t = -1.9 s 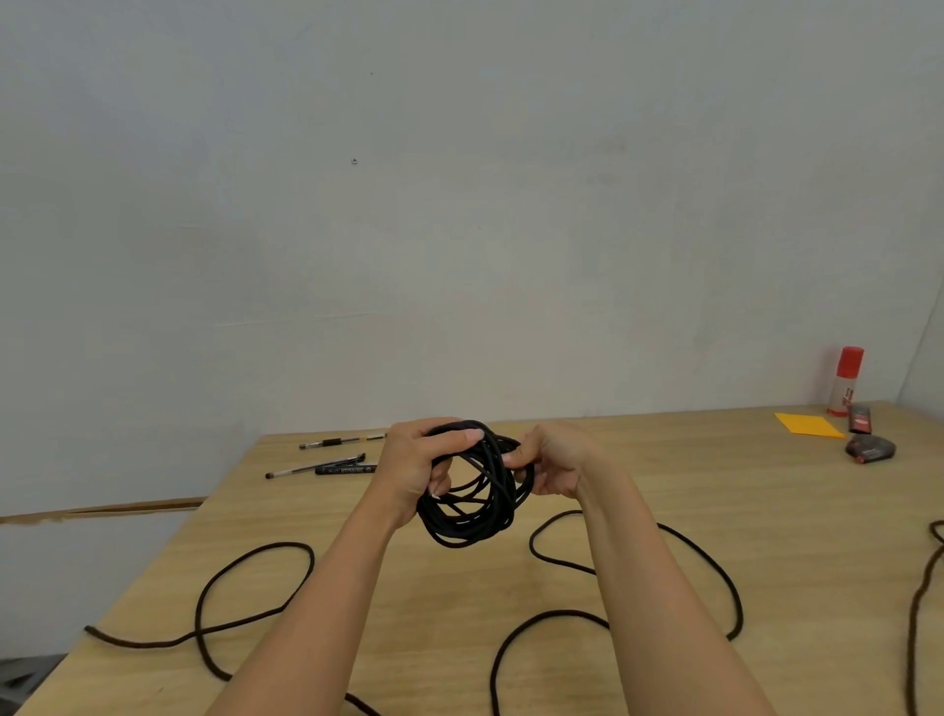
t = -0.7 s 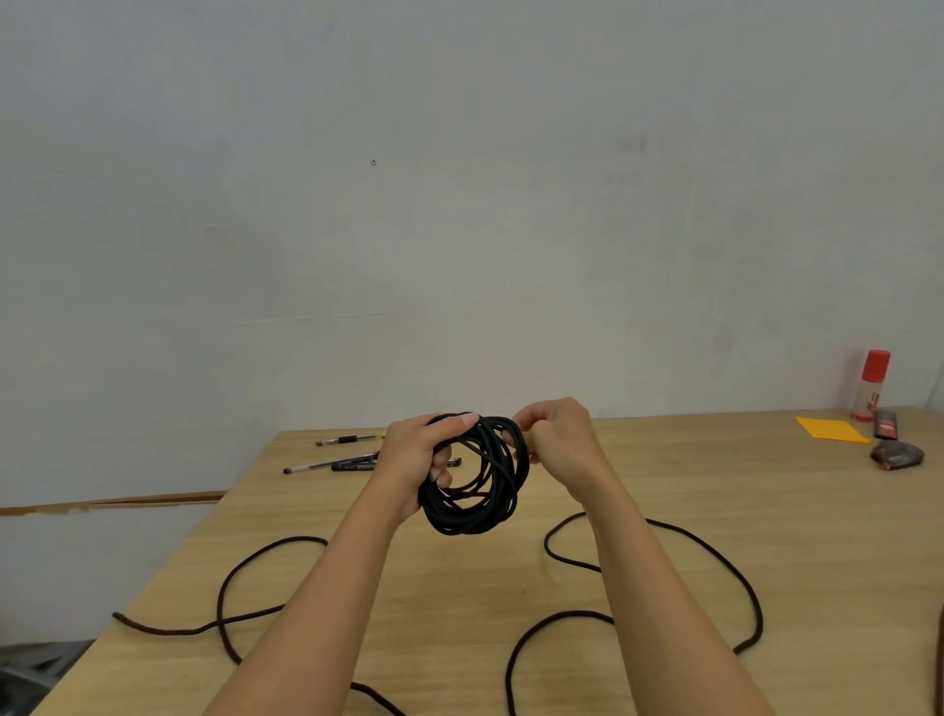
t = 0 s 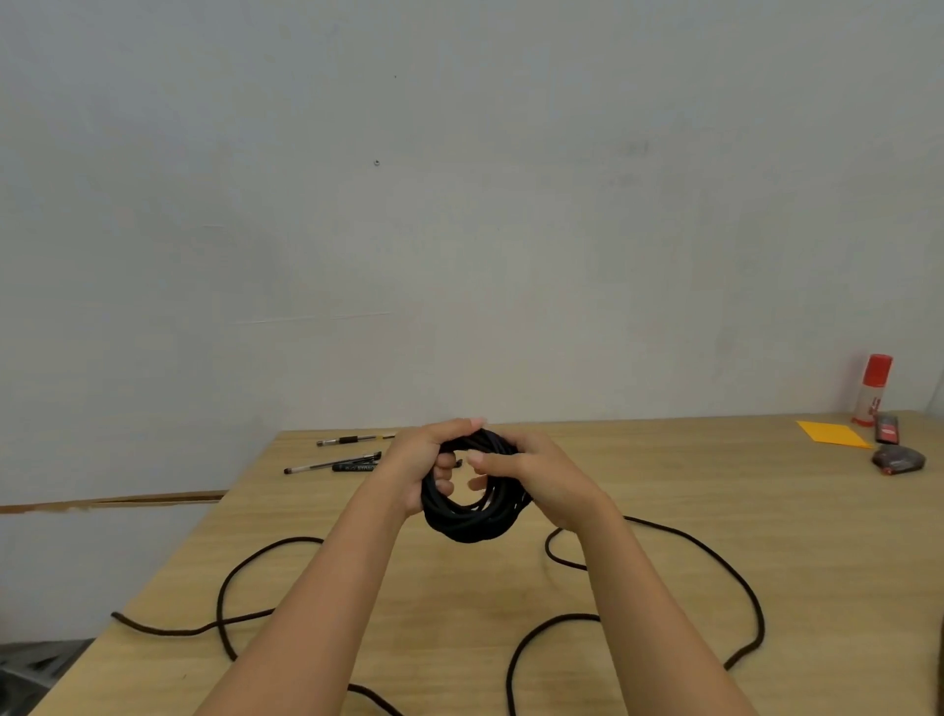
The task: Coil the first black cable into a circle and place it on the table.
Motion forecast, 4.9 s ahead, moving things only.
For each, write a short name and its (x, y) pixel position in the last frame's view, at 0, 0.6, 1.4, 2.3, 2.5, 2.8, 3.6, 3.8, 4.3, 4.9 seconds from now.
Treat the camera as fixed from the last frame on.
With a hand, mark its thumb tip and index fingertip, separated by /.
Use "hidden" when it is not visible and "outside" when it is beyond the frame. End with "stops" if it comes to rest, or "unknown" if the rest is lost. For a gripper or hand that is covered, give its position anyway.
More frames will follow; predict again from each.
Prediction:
thick coil of black cable: (475, 487) (476, 475) (461, 450) (477, 470) (476, 463) (476, 464) (476, 465) (473, 470) (473, 469) (489, 453)
left hand: (483, 420)/(479, 436) (467, 417)/(463, 449) (442, 406)/(444, 428) (467, 404)/(477, 437) (465, 395)/(467, 430) (472, 406)/(476, 432) (483, 422)/(465, 435) (479, 426)/(466, 438) (477, 427)/(464, 442) (490, 406)/(493, 431)
right hand: (467, 455)/(462, 457) (486, 426)/(475, 441) (497, 407)/(474, 425) (479, 419)/(506, 405) (472, 402)/(488, 404) (505, 406)/(505, 400) (502, 401)/(486, 413) (505, 413)/(499, 422) (461, 462)/(464, 453) (516, 441)/(509, 448)

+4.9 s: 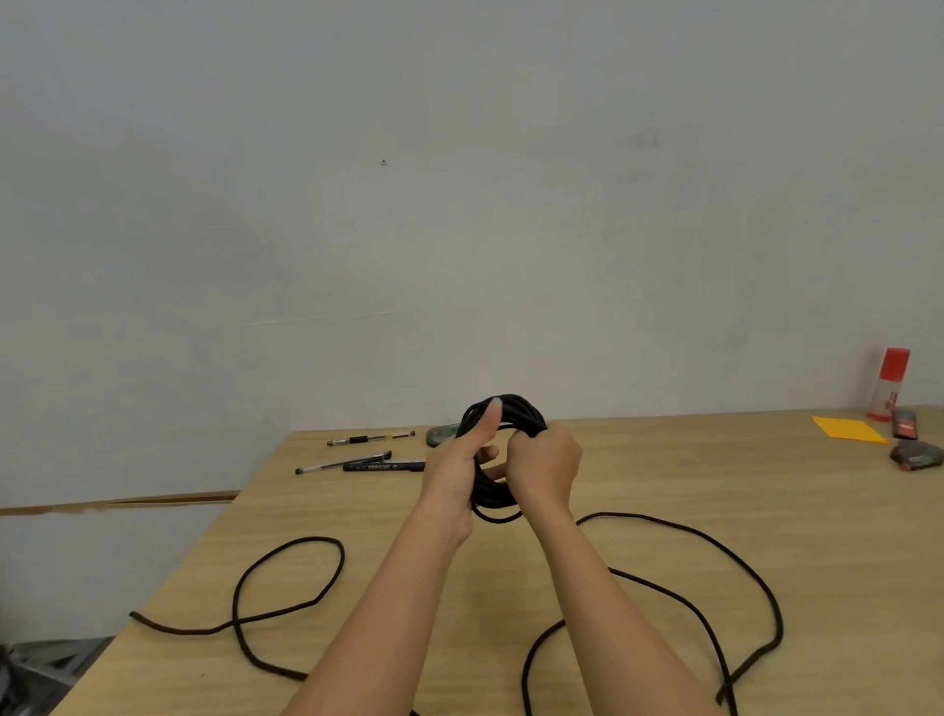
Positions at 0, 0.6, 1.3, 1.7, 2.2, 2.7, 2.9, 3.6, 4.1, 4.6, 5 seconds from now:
thick coil of black cable: (500, 452) (494, 458) (470, 456) (465, 456) (469, 454) (471, 459) (467, 461) (473, 455) (482, 452) stops
left hand: (501, 405)/(504, 430) (489, 398)/(474, 428) (467, 397)/(456, 424) (466, 401)/(454, 424) (474, 400)/(459, 425) (474, 403)/(452, 437) (472, 405)/(453, 433) (480, 397)/(461, 431) (487, 400)/(459, 442) (476, 403)/(459, 441) (486, 408)/(469, 440)
right hand: (528, 439)/(520, 447) (533, 417)/(520, 405) (498, 422)/(501, 410) (480, 450)/(501, 436) (483, 449)/(498, 440) (488, 457)/(509, 449) (489, 460)/(503, 457) (504, 442)/(507, 428) (508, 434)/(507, 462) (493, 444)/(494, 447) (501, 448)/(505, 451)

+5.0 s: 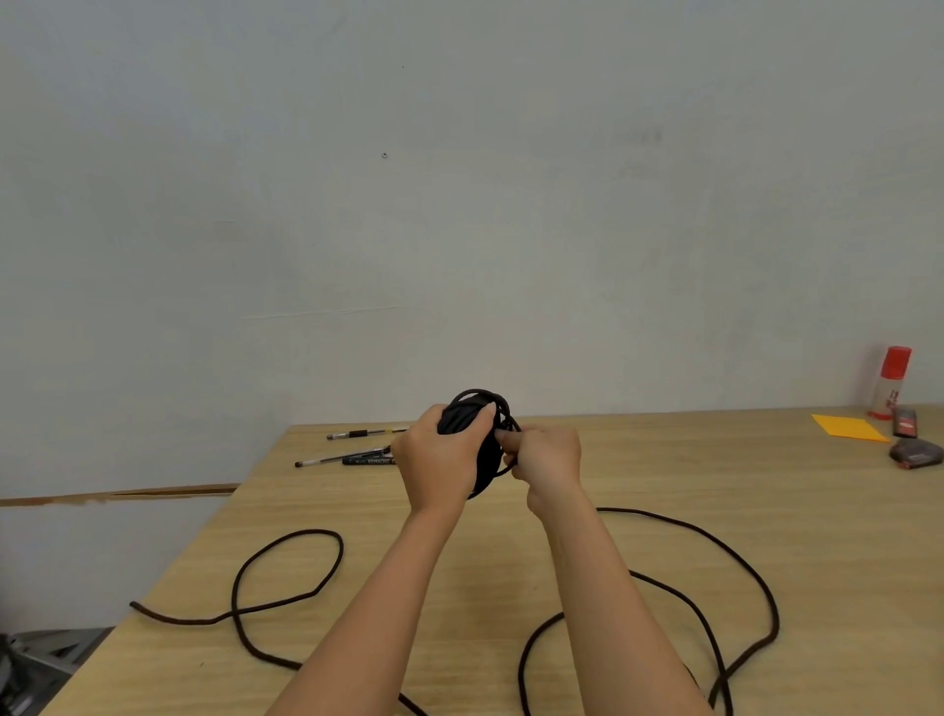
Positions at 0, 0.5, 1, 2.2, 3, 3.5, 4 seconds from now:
thick coil of black cable: (482, 441) (485, 443) (492, 447) (484, 471) (474, 453) (470, 445) (462, 460)
left hand: (486, 402)/(468, 434) (485, 405)/(464, 441) (490, 408)/(469, 448) (489, 431)/(475, 448) (477, 394)/(460, 415) (465, 423)/(462, 422) (446, 446)/(443, 445)
right hand: (500, 443)/(504, 446) (500, 445)/(508, 438) (507, 430)/(519, 445) (526, 430)/(521, 432) (473, 429)/(476, 434) (493, 444)/(496, 449) (471, 421)/(466, 441)

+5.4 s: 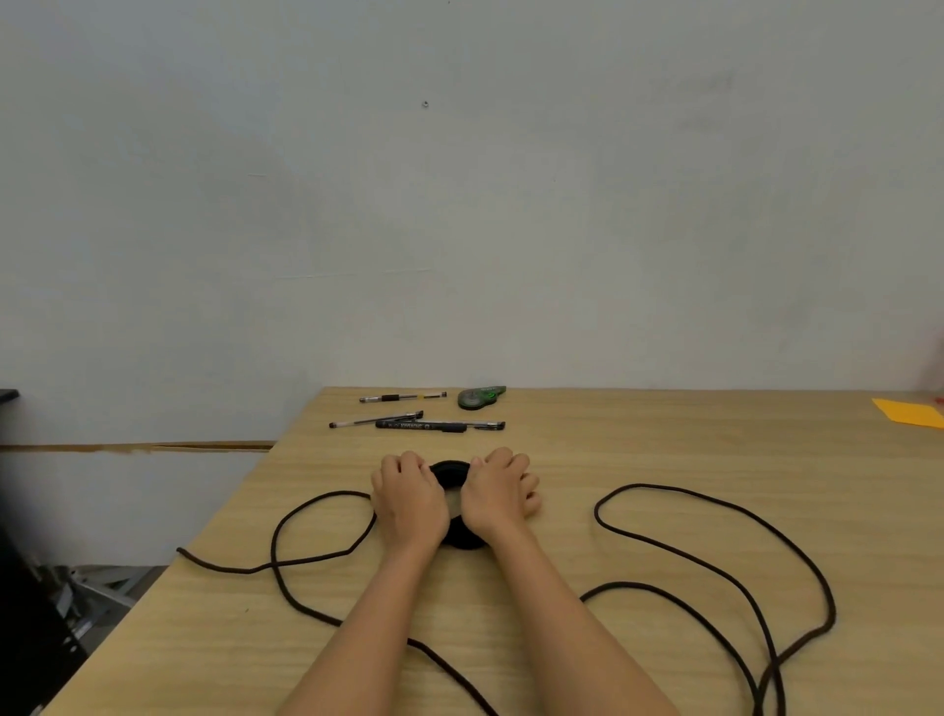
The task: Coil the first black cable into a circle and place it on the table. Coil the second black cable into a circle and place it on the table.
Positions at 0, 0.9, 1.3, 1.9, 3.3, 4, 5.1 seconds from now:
long loose black cable: (593, 592) (593, 592) (593, 592) (272, 584) (102, 524) (158, 502) (233, 532)
left hand: (417, 463)/(418, 465) (408, 444)/(397, 449) (316, 451)/(319, 449) (107, 541)/(167, 513) (211, 375)/(204, 390) (239, 380)/(255, 381) (229, 353)/(201, 368)
right hand: (482, 456)/(493, 463) (465, 435)/(479, 432) (360, 463)/(361, 454) (180, 565)/(201, 561) (262, 371)/(263, 369) (276, 386)/(273, 390) (481, 306)/(487, 304)

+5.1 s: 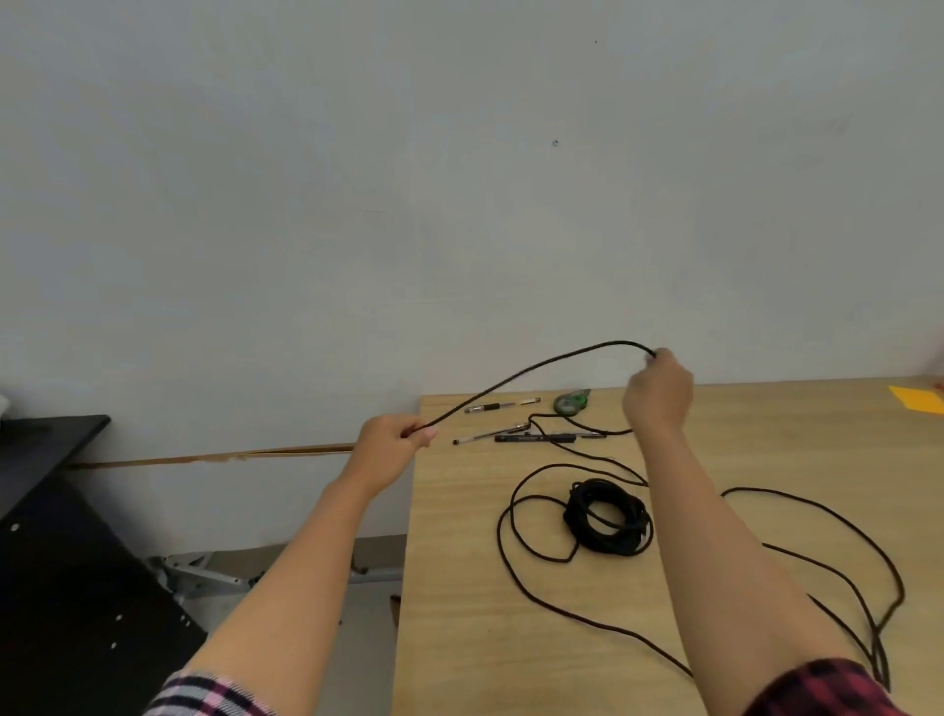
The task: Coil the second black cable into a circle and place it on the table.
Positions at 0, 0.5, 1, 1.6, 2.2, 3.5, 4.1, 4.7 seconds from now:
left hand: (434, 425)/(427, 448) (478, 408)/(476, 426) (430, 461)/(436, 477) (465, 378)/(516, 418) (455, 371)/(487, 406) (478, 414)/(490, 370) (446, 414)/(423, 416) (473, 440)/(477, 449)
right hand: (656, 377)/(649, 367) (529, 399)/(532, 418) (644, 407)/(635, 390) (497, 476)/(503, 488) (544, 431)/(530, 443) (529, 441)/(541, 451) (505, 432)/(511, 452) (633, 402)/(612, 411)

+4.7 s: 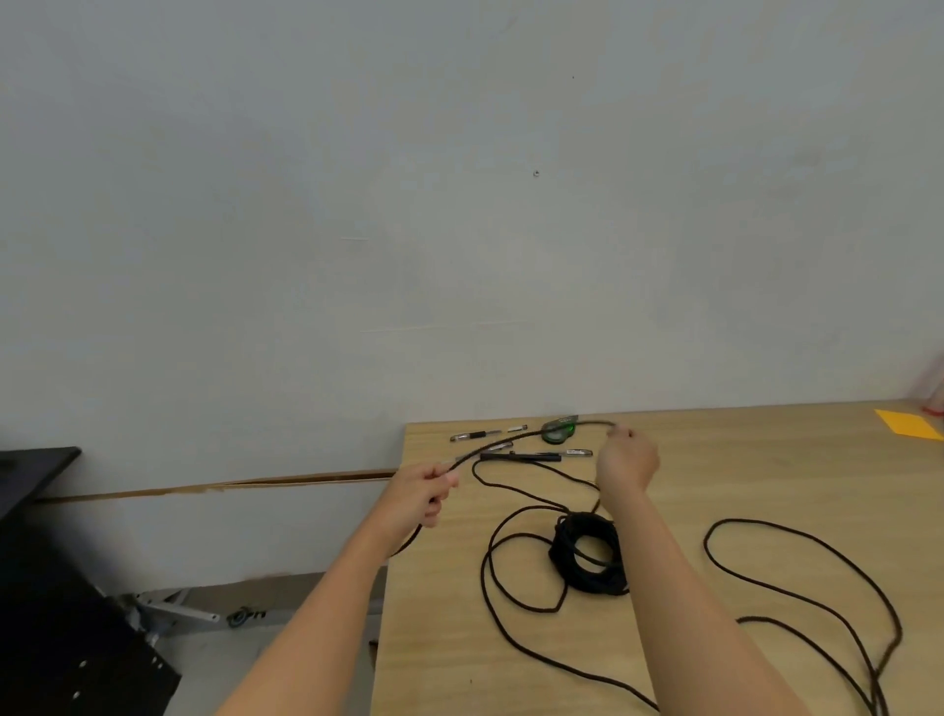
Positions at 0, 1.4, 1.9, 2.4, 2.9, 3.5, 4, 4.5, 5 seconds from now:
long loose black cable: (541, 661) (525, 586) (502, 555) (490, 576) (519, 544) (534, 543) (549, 544) (544, 541) (528, 531)
left hand: (454, 476)/(458, 486) (461, 406)/(448, 428) (438, 388)/(435, 402) (443, 406)/(458, 433) (475, 407)/(471, 447) (461, 380)/(462, 406) (479, 362)/(489, 386) (486, 388)/(475, 406) (552, 430)/(542, 449)
right hand: (618, 434)/(597, 443) (497, 421)/(488, 429) (481, 404)/(476, 430) (455, 532)/(470, 537) (480, 410)/(474, 436) (492, 407)/(482, 406) (520, 388)/(509, 401) (544, 388)/(539, 398) (519, 400)/(519, 398)

